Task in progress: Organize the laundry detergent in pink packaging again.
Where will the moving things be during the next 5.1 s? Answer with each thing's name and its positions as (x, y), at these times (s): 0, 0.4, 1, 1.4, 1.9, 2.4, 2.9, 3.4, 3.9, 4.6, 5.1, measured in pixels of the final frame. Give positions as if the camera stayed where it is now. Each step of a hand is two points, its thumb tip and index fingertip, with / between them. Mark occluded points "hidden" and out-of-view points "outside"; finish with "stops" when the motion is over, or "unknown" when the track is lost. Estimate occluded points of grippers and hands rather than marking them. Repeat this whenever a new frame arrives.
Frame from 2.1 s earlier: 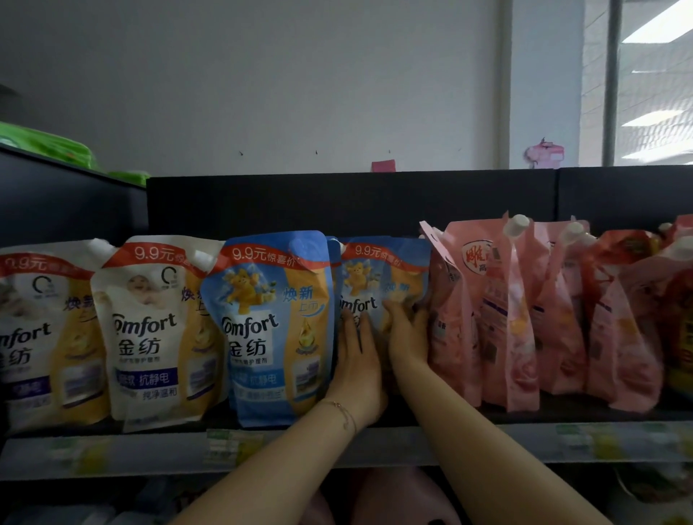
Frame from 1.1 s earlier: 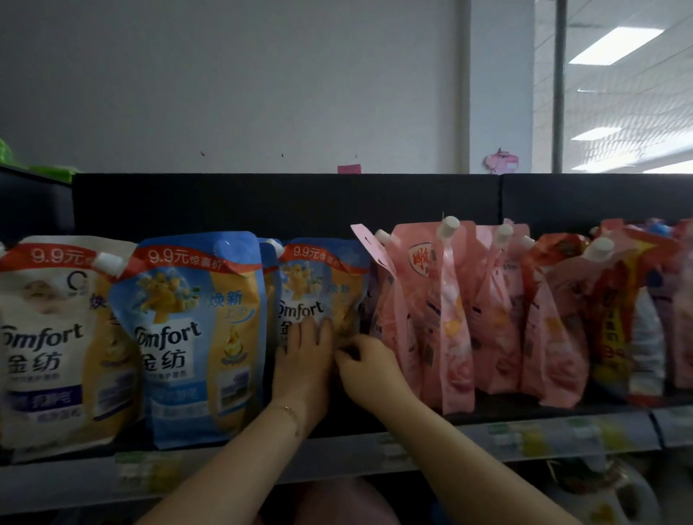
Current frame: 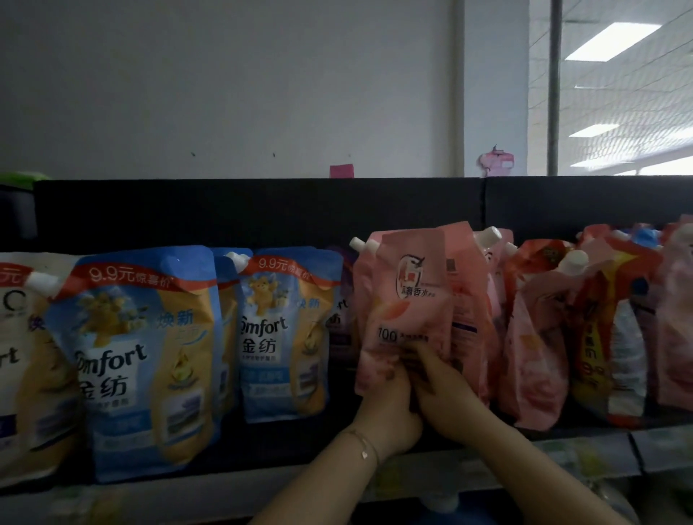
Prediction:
pink detergent pouch: (406, 314) (410, 319) (406, 319) (393, 323) (377, 326) (383, 323) (385, 328) (356, 322) (371, 332) (382, 323) (372, 310)
pink detergent pouch: (472, 319) (472, 319) (472, 319) (472, 319) (472, 319) (470, 323) (449, 327) (432, 321) (447, 326) (453, 335) (450, 335)
left hand: (415, 398)/(421, 358) (383, 381)/(383, 382) (377, 316)/(393, 331) (349, 313)/(361, 344) (363, 366)/(325, 359) (425, 397)/(333, 331) (438, 395)/(365, 328) (389, 379)/(361, 339) (363, 339)/(369, 347) (417, 351)/(389, 332) (374, 335)/(358, 321)
right hand: (411, 380)/(390, 349) (415, 394)/(397, 358) (403, 403)/(397, 354) (407, 396)/(391, 357) (400, 399)/(374, 352) (469, 381)/(490, 380) (461, 363)/(461, 360) (387, 355)/(396, 385) (421, 379)/(426, 401) (424, 385)/(430, 404) (438, 437)/(467, 370)

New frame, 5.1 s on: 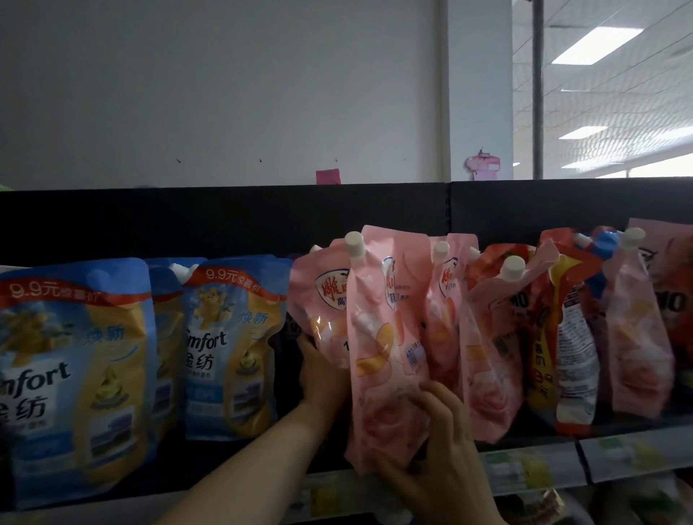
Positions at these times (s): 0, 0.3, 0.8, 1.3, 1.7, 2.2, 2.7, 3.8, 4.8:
pink detergent pouch: (388, 346) (381, 345) (357, 334) (360, 337) (355, 333) (359, 338) stops
pink detergent pouch: (493, 355) (493, 355) (493, 355) (493, 355) (493, 355) (493, 355) (493, 355) (492, 349) (470, 339)
right hand: (369, 454)/(404, 382) (355, 454)/(404, 353) (300, 426)/(350, 339) (330, 442)/(384, 321) (323, 424)/(374, 324) (255, 426)/(236, 378) (237, 415)/(248, 363) (485, 455)/(473, 423) (472, 410)/(481, 346)

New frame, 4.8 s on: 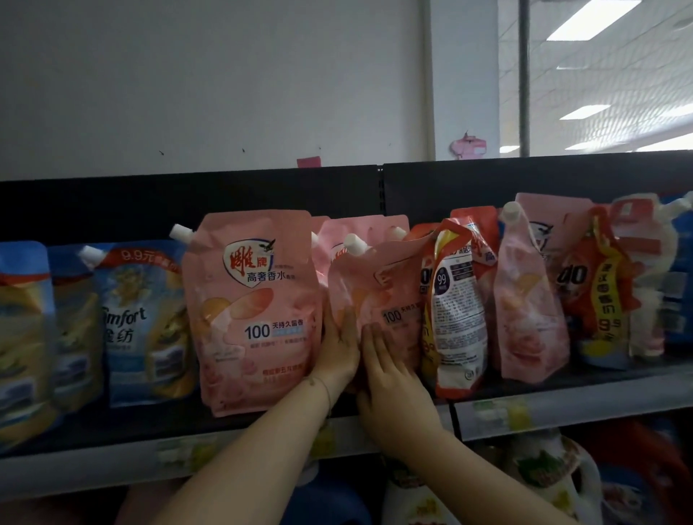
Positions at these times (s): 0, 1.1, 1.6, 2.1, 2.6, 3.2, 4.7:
pink detergent pouch: (377, 314) (376, 317) (379, 315) (380, 315) (378, 316) (378, 330) (387, 309)
orange and blue OMO pouch: (455, 311) (468, 298) (503, 294) (494, 293) (478, 295) stops
left hand: (349, 300)/(324, 283) (384, 310)/(328, 315) (390, 316)/(347, 304) (390, 320)/(329, 297) (387, 321)/(335, 298) (395, 323)/(355, 307) (398, 335)/(338, 278)
right hand: (356, 378)/(369, 319) (407, 333)/(423, 298) (461, 339)/(453, 296) (431, 319)/(432, 314) (388, 283)/(385, 295) (376, 295)/(389, 305) (415, 295)/(435, 279)

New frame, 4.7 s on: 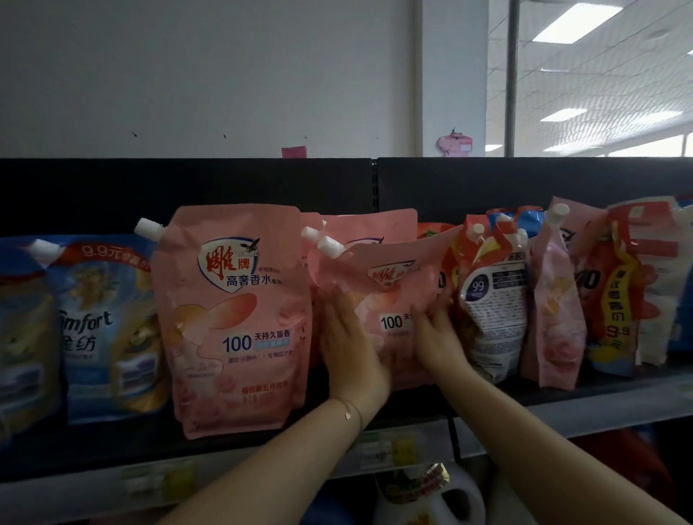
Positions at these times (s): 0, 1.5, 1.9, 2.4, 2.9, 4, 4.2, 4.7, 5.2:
pink detergent pouch: (381, 314) (369, 294) (376, 303) (427, 297) (427, 297) (427, 297) hidden hidden hidden
pink detergent pouch: (558, 303) (558, 303) (558, 303) (558, 303) (564, 297) (493, 284) (436, 284) (388, 309) (396, 310)
left hand: (394, 344)/(331, 282) (382, 367)/(377, 273) (396, 389)/(379, 292) (474, 347)/(465, 338) (547, 308)/(519, 305) (423, 259)/(443, 283) (356, 268)/(381, 289) (328, 298)/(326, 303) (406, 370)/(373, 303)
right hand: (412, 300)/(432, 283) (386, 359)/(388, 275) (393, 374)/(389, 312) (484, 339)/(494, 344) (571, 344)/(588, 356) (510, 329)/(552, 264) (452, 324)/(496, 267) (407, 343)/(415, 290) (401, 387)/(410, 296)

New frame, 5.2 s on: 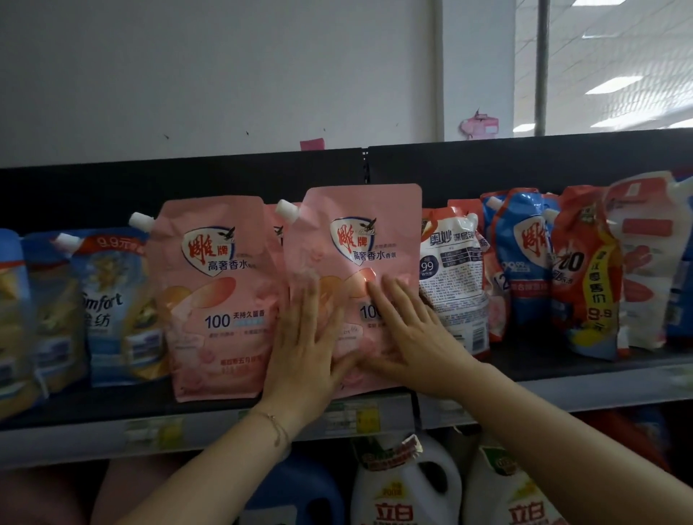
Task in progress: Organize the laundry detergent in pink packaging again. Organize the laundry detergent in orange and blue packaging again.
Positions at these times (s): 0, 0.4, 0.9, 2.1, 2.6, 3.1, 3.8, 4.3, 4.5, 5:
orange and blue OMO pouch: (452, 284) (452, 284) (452, 284) (487, 284) (508, 284) (484, 278) (455, 291) (498, 284) (510, 283) (513, 284)
left hand: (364, 346)/(335, 284) (352, 361)/(323, 291) (360, 345)/(335, 296) (456, 299)/(455, 306) (494, 268)/(508, 283) (469, 258)/(485, 265) (446, 264)/(423, 283) (471, 280)/(477, 284) (480, 295)/(491, 294) (509, 297)/(499, 291)
right hand: (358, 360)/(372, 277) (340, 372)/(354, 285) (360, 364)/(353, 289) (499, 293)/(502, 310) (555, 280)/(565, 297) (542, 282)/(539, 292) (498, 337)/(480, 289) (509, 306)/(526, 271) (523, 304)/(540, 272) (543, 283)/(547, 267)

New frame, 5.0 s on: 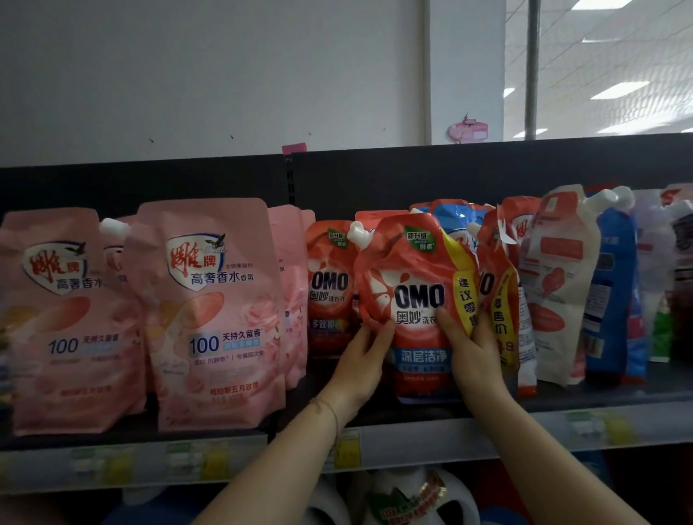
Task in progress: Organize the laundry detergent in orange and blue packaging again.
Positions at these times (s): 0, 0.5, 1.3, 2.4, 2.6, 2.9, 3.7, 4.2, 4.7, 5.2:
orange and blue OMO pouch: (418, 307) (405, 307) (393, 302) (442, 309) (441, 309) (446, 307) (454, 307) (456, 307) (446, 307) (413, 302)
red 120 detergent pouch: (374, 220) hidden hidden (380, 279) (379, 279) (390, 278) (348, 301) (352, 302) (363, 300) (344, 215)
left hand: (398, 324)/(399, 315) (403, 342)/(381, 315) (361, 316)/(371, 310) (391, 305)/(360, 300) (397, 312)/(364, 311) (388, 310)/(389, 304) (318, 316)/(315, 312) (352, 302)/(341, 302) (346, 295)/(352, 306) (324, 204)/(330, 230)
right hand: (441, 308)/(456, 289) (422, 313)/(444, 288) (400, 341)/(438, 292) (435, 322)/(478, 285) (434, 322)/(478, 285) (439, 319)/(483, 286) (449, 318)/(491, 288) (452, 317)/(493, 289) (442, 322)/(479, 285) (400, 320)/(447, 275)

